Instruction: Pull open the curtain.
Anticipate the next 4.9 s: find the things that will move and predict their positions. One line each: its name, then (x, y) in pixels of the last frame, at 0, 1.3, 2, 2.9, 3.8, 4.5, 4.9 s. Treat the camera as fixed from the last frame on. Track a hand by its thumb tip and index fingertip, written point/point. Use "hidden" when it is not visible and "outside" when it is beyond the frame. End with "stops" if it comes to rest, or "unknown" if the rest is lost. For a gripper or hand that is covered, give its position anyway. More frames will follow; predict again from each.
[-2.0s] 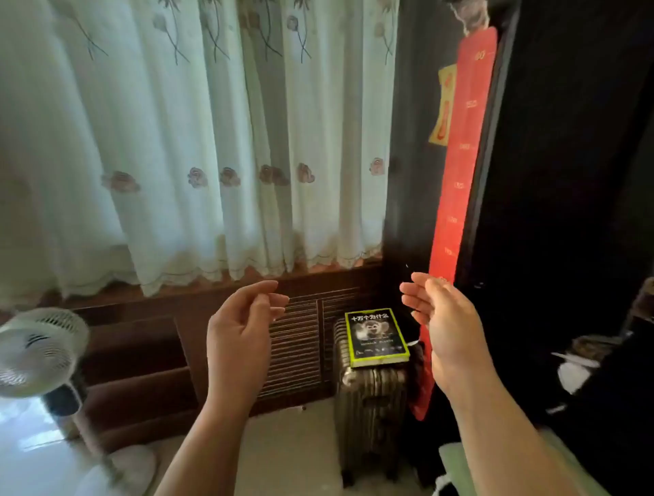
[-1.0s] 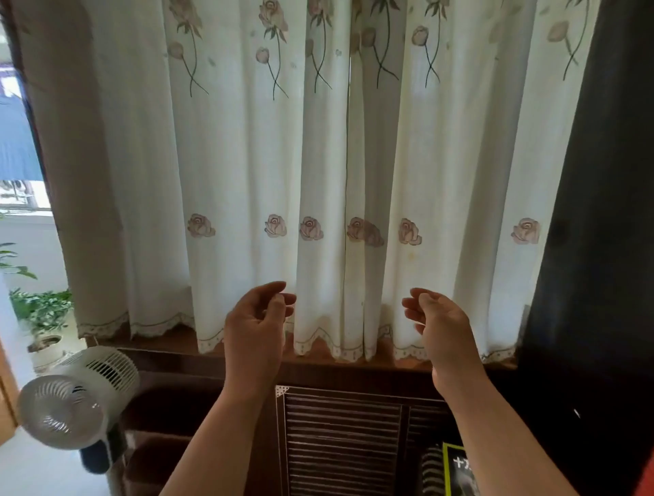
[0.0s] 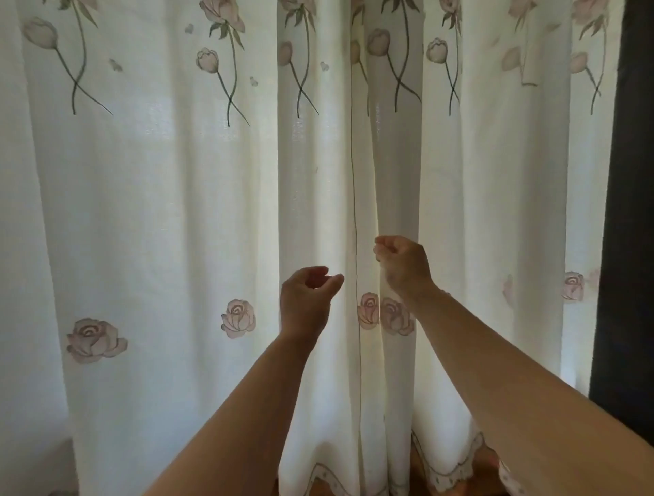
white rose-patterned curtain panel: (199, 225) (169, 226) (42, 215) outside outside outside outside
left hand: (341, 275)/(329, 268) (279, 268)/(283, 279) (151, 267)/(138, 272) outside outside outside outside
right hand: (379, 241)/(378, 236) (307, 218)/(294, 216) (181, 215)/(175, 219) (74, 209)/(88, 225) (20, 221)/(28, 231) outside outside

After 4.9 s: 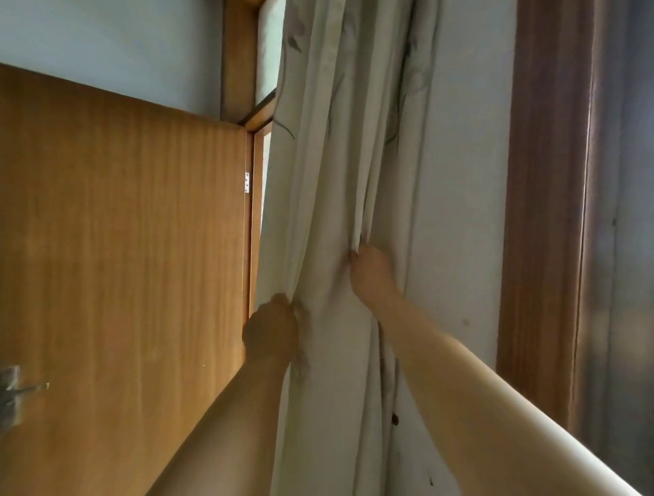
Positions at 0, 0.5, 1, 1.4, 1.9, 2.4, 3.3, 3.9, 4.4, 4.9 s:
white rose-patterned curtain panel: (337, 225) (339, 248) (363, 256) (363, 256) (363, 256) hidden hidden hidden hidden hidden
left hand: (286, 300)/(283, 311) (348, 316)/(289, 273) (474, 338)/(375, 257) outside unknown
right hand: (358, 256)/(354, 261) (401, 281)/(408, 266) (588, 295)/(603, 302) unknown

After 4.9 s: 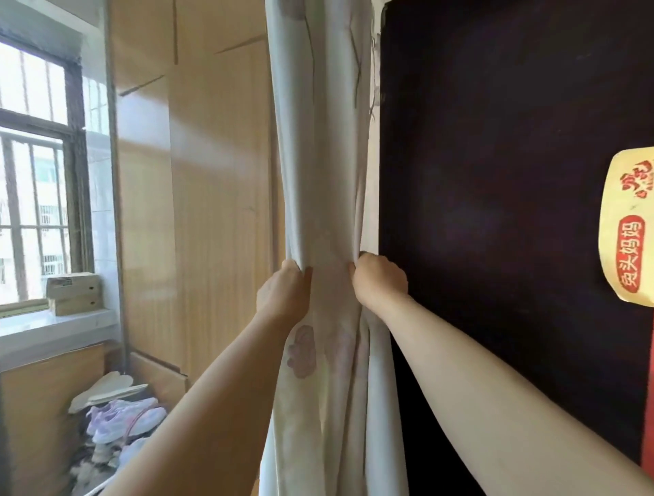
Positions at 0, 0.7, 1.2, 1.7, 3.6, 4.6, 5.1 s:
white rose-patterned curtain panel: (332, 230) (327, 221) (338, 201) (355, 196) (348, 199) (400, 222) (433, 251)
left hand: (306, 264)/(293, 277) (297, 262)/(280, 266) (293, 265)/(294, 224) (314, 261)/(319, 228) (305, 253)/(296, 247) (306, 268)/(288, 242) (273, 291)/(253, 256)
right hand: (359, 263)/(359, 265) (340, 246)/(361, 216) (339, 231)/(340, 200) (359, 239)/(357, 209) (347, 231)/(352, 217) (358, 260)/(363, 253) (367, 277)/(376, 279)

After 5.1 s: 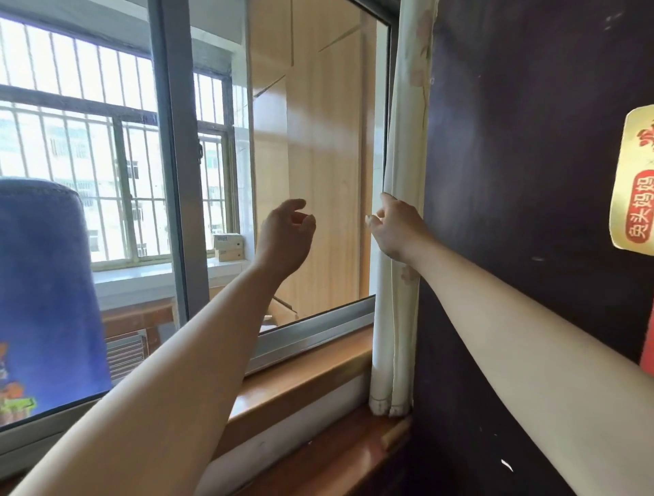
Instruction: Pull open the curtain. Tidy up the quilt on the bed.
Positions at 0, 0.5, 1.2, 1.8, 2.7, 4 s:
left hand: (310, 214)/(305, 199) (308, 266)/(316, 250) outside unknown
right hand: (370, 214)/(377, 217) (384, 271)/(399, 246) unknown

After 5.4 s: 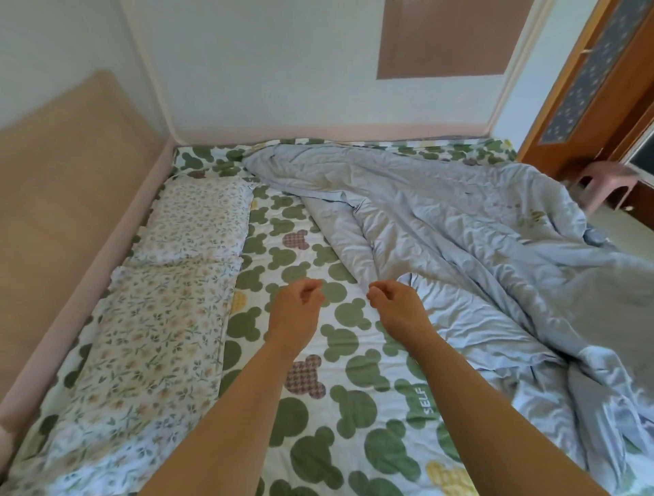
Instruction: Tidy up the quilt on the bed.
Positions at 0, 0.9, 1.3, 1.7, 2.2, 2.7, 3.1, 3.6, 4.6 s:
light gray quilt: (475, 251) (475, 251) (475, 251) (494, 285) (494, 302) (469, 304) (449, 319) (405, 336) (357, 354)
left hand: (317, 289)/(320, 280) (352, 304)/(355, 306) (398, 337)/(401, 331) (412, 345)/(409, 337) (391, 353)/(381, 345) (351, 377)/(346, 366) (304, 396)/(302, 388) (243, 455)/(243, 448) outside/(212, 491)
right hand: (373, 289)/(368, 297) (389, 322)/(390, 320) (427, 361)/(433, 352) (442, 366)/(442, 359) (404, 391)/(404, 396) (390, 402)/(388, 396) (342, 430)/(340, 427) (290, 466)/(288, 461) outside

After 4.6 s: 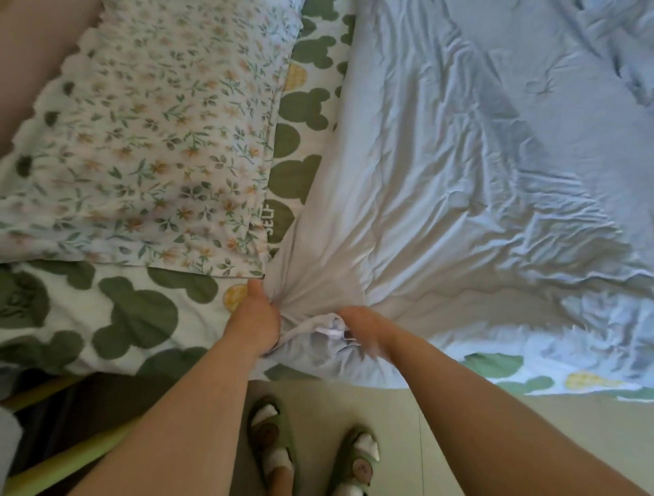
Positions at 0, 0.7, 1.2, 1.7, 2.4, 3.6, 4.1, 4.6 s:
light gray quilt: (490, 164) (434, 173) (386, 152) (387, 153) (404, 181) (467, 222) (520, 212) (550, 223)
left hand: (269, 302)/(263, 288) (279, 265)/(267, 265) (249, 269)/(229, 277) (249, 251)/(249, 249) (272, 353)/(253, 343) (354, 348)/(360, 340) (439, 364)/(430, 346) (467, 357)/(465, 358)
right hand: (344, 330)/(337, 330) (283, 213)/(304, 195) (242, 191)/(239, 195) (251, 192)/(244, 191) (333, 328)/(329, 292) (458, 347)/(441, 342) (509, 362)/(496, 324) (582, 354)/(558, 350)

